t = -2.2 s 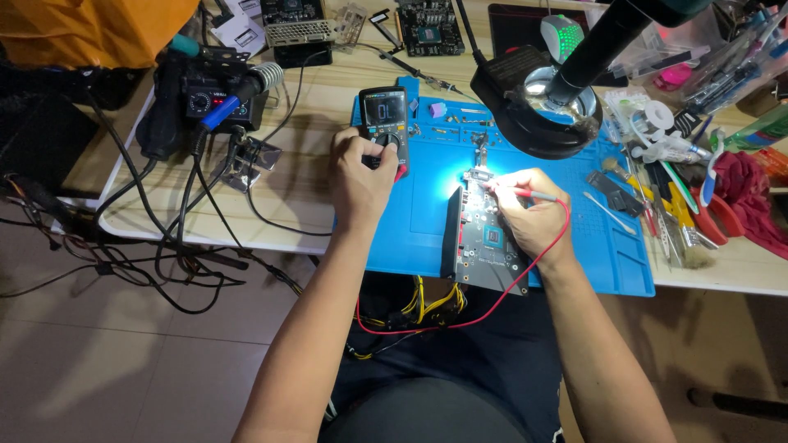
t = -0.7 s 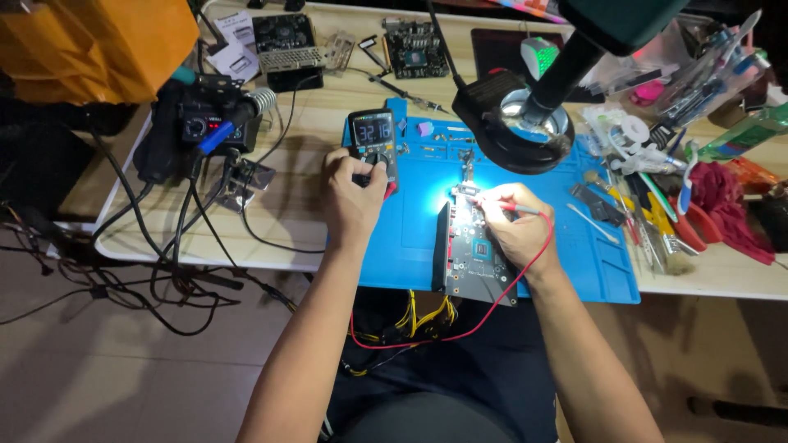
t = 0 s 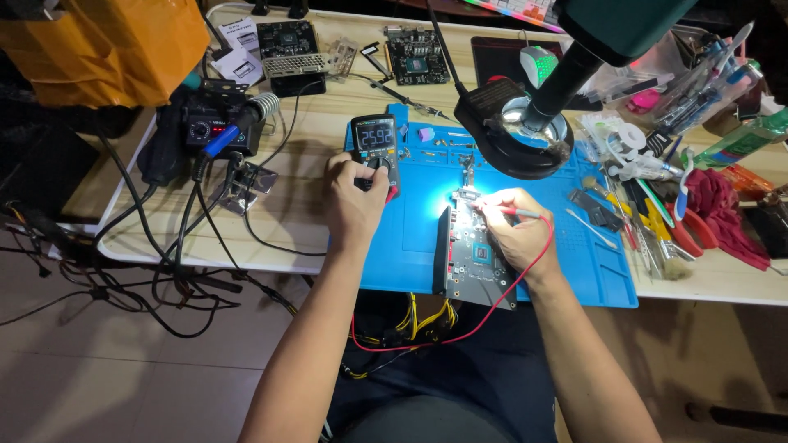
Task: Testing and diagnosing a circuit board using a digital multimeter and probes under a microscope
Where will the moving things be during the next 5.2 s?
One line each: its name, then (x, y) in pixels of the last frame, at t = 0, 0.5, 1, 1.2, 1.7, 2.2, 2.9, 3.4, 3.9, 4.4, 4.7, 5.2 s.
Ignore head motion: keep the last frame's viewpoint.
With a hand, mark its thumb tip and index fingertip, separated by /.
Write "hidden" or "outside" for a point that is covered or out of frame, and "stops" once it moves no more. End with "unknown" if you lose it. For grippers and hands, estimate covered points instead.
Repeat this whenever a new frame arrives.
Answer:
red multimeter test probe: (513, 212) (515, 212) (515, 212) (514, 213) (514, 212) (509, 200) (518, 193) (508, 200) (505, 197) stops

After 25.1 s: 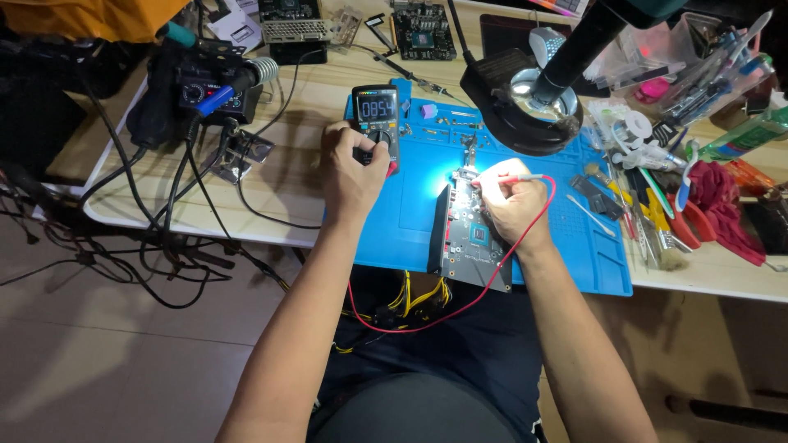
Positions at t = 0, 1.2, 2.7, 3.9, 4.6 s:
left hand: (376, 143)/(366, 148) (371, 159)/(392, 149) (373, 158)/(388, 136) (378, 156)/(377, 143) (365, 122)/(370, 78)

